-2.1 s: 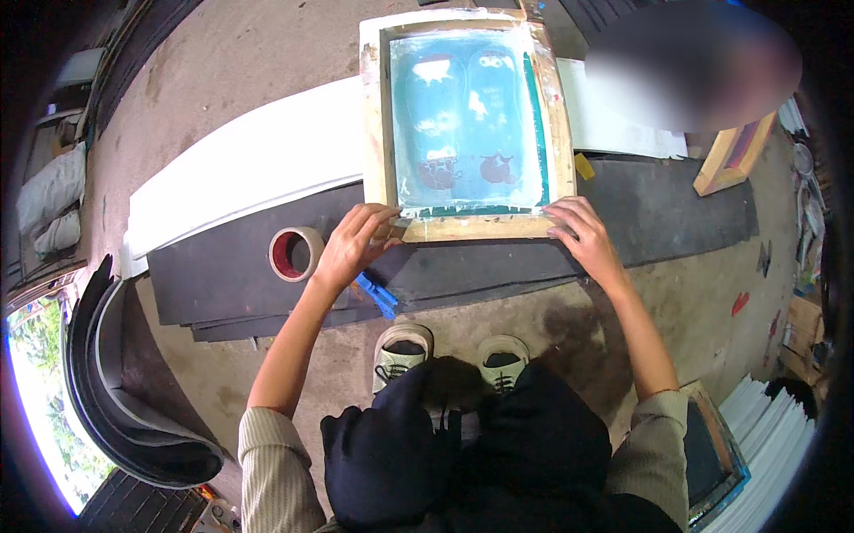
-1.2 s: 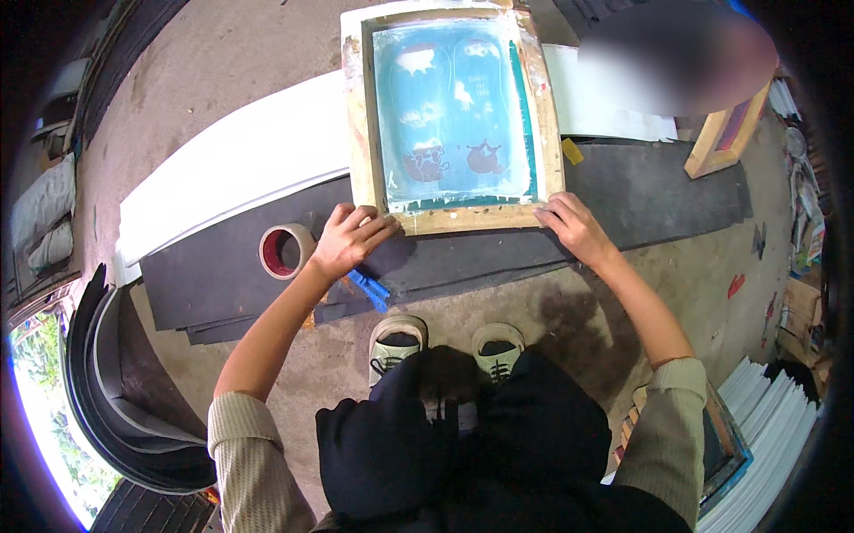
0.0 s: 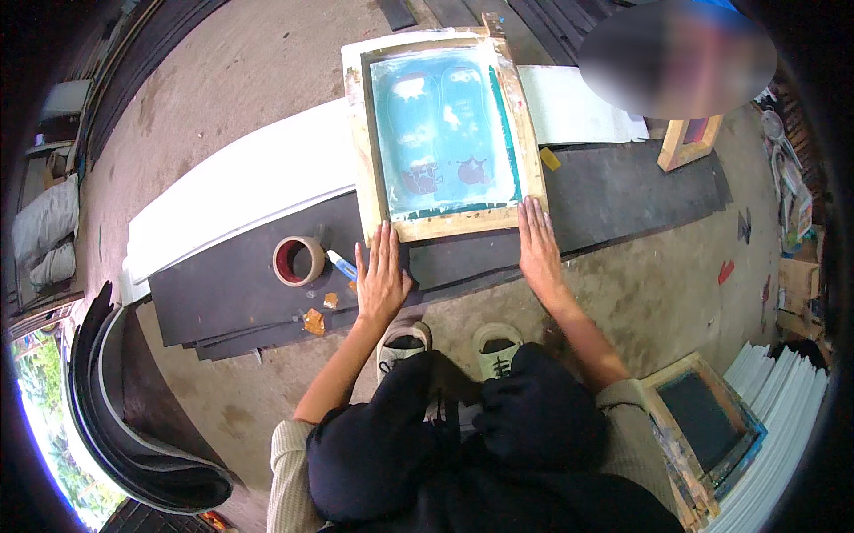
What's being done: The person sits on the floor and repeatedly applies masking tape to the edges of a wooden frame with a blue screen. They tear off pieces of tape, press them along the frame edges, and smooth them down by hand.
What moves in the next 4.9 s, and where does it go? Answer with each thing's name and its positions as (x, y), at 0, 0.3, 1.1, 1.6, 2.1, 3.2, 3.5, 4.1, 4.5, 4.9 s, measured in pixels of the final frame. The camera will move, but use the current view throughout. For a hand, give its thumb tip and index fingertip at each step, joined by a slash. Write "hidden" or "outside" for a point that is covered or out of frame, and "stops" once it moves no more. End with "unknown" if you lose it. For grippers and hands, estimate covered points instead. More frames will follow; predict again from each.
wooden frame with blue screen: (443, 133) (443, 133) (443, 133) (443, 133) (447, 129) outside (450, 101) (456, 164) (452, 159) (459, 157)
left hand: (400, 274)/(390, 231) (403, 270)/(389, 229) (392, 237)/(364, 223) (385, 235)/(361, 225) (384, 213)/(347, 193) (431, 150)/(356, 152) (291, 153)/(226, 154) (364, 208)/(329, 188) (370, 200)/(329, 183) (285, 273)/(270, 261)
right hand: (529, 237)/(525, 203) (455, 246)/(446, 217) (397, 253)/(395, 229) (506, 232)/(507, 212) (508, 217)/(500, 201) (503, 153)/(600, 142) (573, 186)/(613, 142) (557, 188)/(576, 157) (552, 179)/(573, 151) (376, 197)/(357, 176)

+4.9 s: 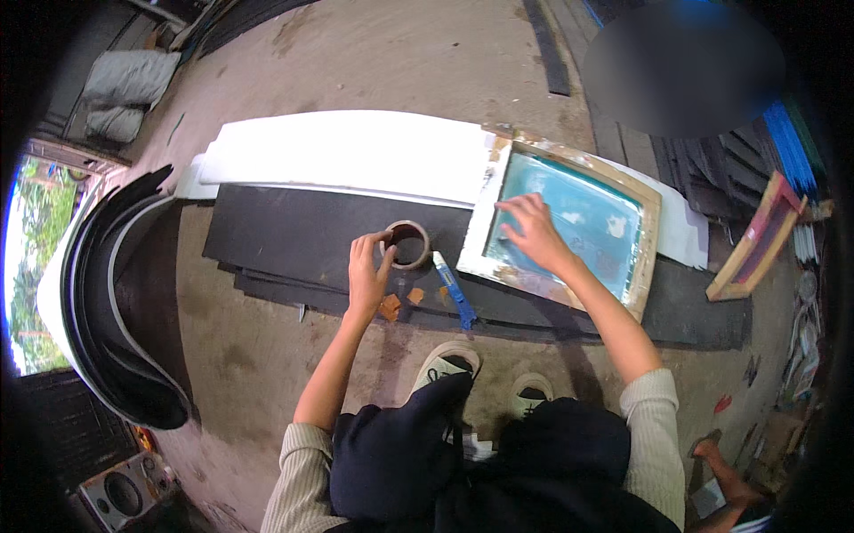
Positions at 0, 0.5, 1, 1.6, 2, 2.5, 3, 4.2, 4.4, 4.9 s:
tape roll with red core: (406, 245) (412, 244) (524, 271) (444, 247) (448, 244) (458, 248) (435, 245) (421, 237) stops
blue utility knife: (454, 289) (454, 289) (454, 289) (454, 289) (454, 289) (454, 289) (454, 289) (460, 288) (492, 319) (482, 274)
left hand: (395, 252)/(386, 234) (404, 270)/(400, 256) (525, 260)/(510, 255) (455, 236)/(427, 236) (460, 230)/(434, 229) (465, 234)/(438, 234) (462, 256)/(425, 238) (477, 262)/(444, 239) (476, 261)/(442, 239) (479, 255)/(441, 241)
right hand: (506, 229)/(500, 205) (452, 231)/(456, 224) (587, 279)/(588, 277) (620, 315)/(618, 321) (619, 312)/(620, 319) (623, 312)/(628, 326) (622, 314)/(624, 342) (463, 305)/(475, 292) (483, 329)/(495, 319) (474, 278)/(487, 281)

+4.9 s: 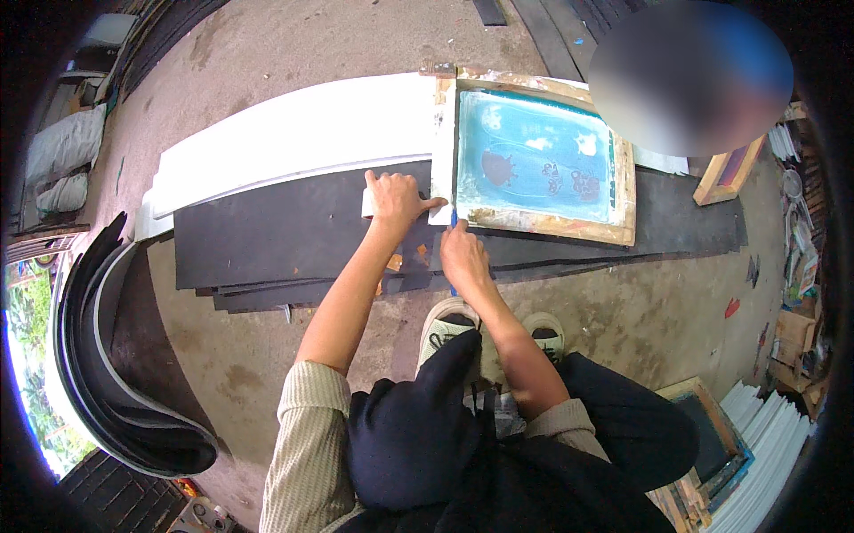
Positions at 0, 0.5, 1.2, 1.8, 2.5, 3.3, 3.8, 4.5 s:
tape roll with red core: (378, 203) (405, 205) (407, 209) (377, 197) (367, 203) stops
blue utility knife: (454, 224) (460, 257) (450, 269) stops
left hand: (446, 205)/(402, 201) (440, 203)/(405, 199) (432, 197)/(405, 198) (402, 213)/(391, 193) (449, 204)/(447, 196) (444, 209)/(437, 197) (450, 197)/(437, 195) (445, 197)/(444, 191)
right hand: (446, 230)/(461, 230) (453, 271)/(464, 269) (458, 214)/(462, 209) (559, 210)/(559, 206) (610, 234)/(613, 228) (640, 231)/(641, 226) (623, 224)/(626, 222) (615, 219)/(617, 216)

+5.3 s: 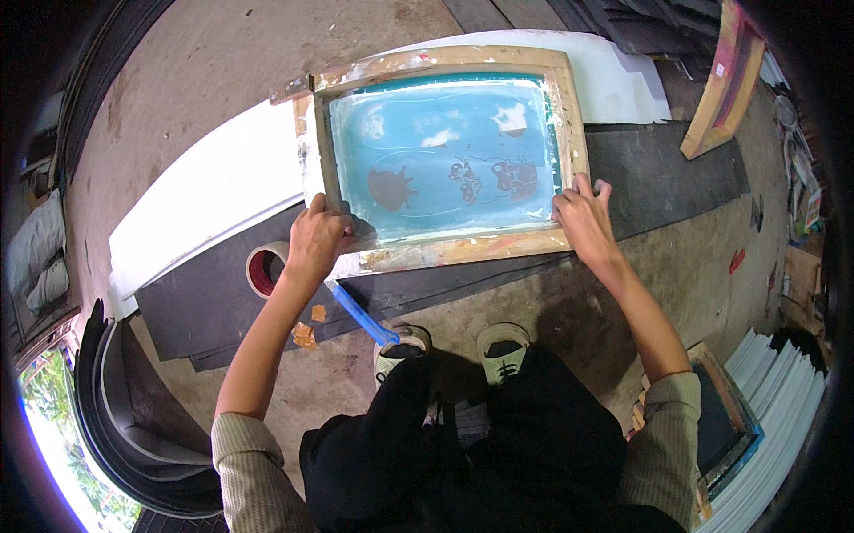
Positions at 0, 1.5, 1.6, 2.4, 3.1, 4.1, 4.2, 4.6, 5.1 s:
left hand: (347, 240)/(346, 231) (380, 216)/(395, 196) (391, 219)/(413, 200) (516, 229)/(544, 231) (512, 216)/(544, 222) (325, 216)/(312, 190) (323, 216)/(309, 191) (313, 217)/(307, 199) (313, 216)/(312, 202)
right hand: (558, 214)/(560, 208) (570, 189)/(584, 160) (568, 188)/(583, 160) (559, 188)/(574, 161) (559, 188)/(573, 160) (508, 241)/(517, 225) (483, 243)/(493, 227) (379, 258)/(384, 244) (359, 258)/(359, 253)

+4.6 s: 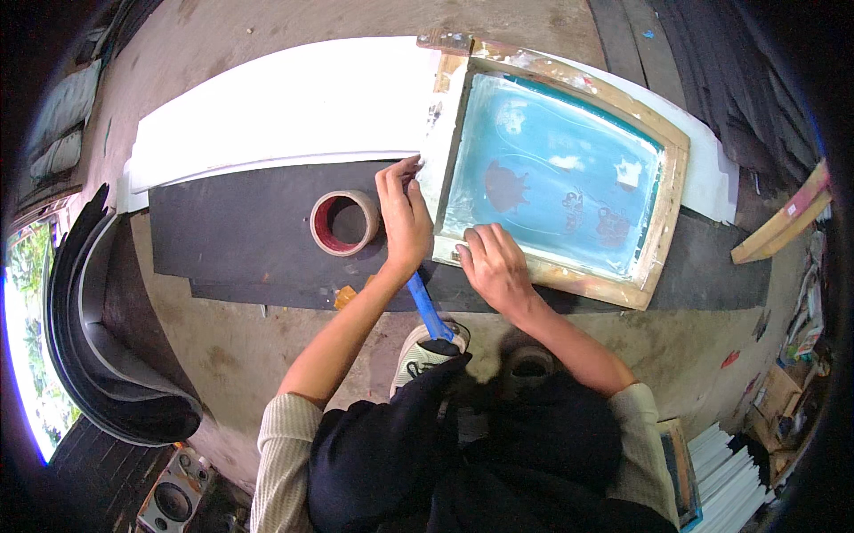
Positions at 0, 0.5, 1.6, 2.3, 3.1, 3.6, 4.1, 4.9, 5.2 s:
left hand: (412, 183)/(412, 161) (411, 182)/(417, 167) (418, 181)/(405, 170) (450, 232)/(457, 208) (448, 245)/(446, 220) (463, 230)/(451, 194) (432, 203)/(416, 179) (417, 196)/(405, 179) (417, 223)/(404, 200)
right hand: (462, 251)/(472, 239) (441, 243)/(443, 237) (463, 201)/(470, 190) (466, 268)/(472, 238) (598, 284)/(614, 263) (560, 254)/(575, 235) (465, 222)/(497, 177) (619, 256)/(628, 213) (561, 217)/(568, 190)

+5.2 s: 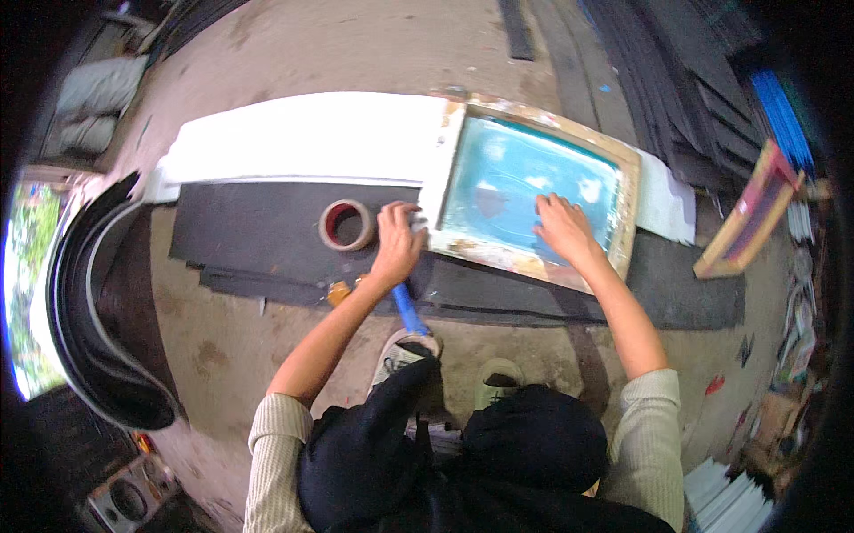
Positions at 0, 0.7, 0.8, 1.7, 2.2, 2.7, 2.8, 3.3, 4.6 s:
tape roll with red core: (347, 225) (355, 229) (356, 228) (420, 301) (470, 260) (464, 198) (462, 186) (468, 193) (397, 226)
left hand: (417, 231)/(408, 209) (337, 243)/(342, 228) (325, 236)/(334, 224) (372, 360)/(357, 322) (433, 261)/(433, 246) (473, 201)/(457, 140) (473, 223)/(441, 136) (484, 247)/(464, 222) (417, 219)/(385, 215)
right hand: (535, 230)/(539, 207) (405, 228)/(389, 186) (402, 241)/(382, 181) (491, 329)/(477, 252) (509, 288)/(510, 202) (489, 169)/(501, 155) (491, 151)/(503, 141) (544, 218)/(548, 215) (605, 283)/(631, 286)

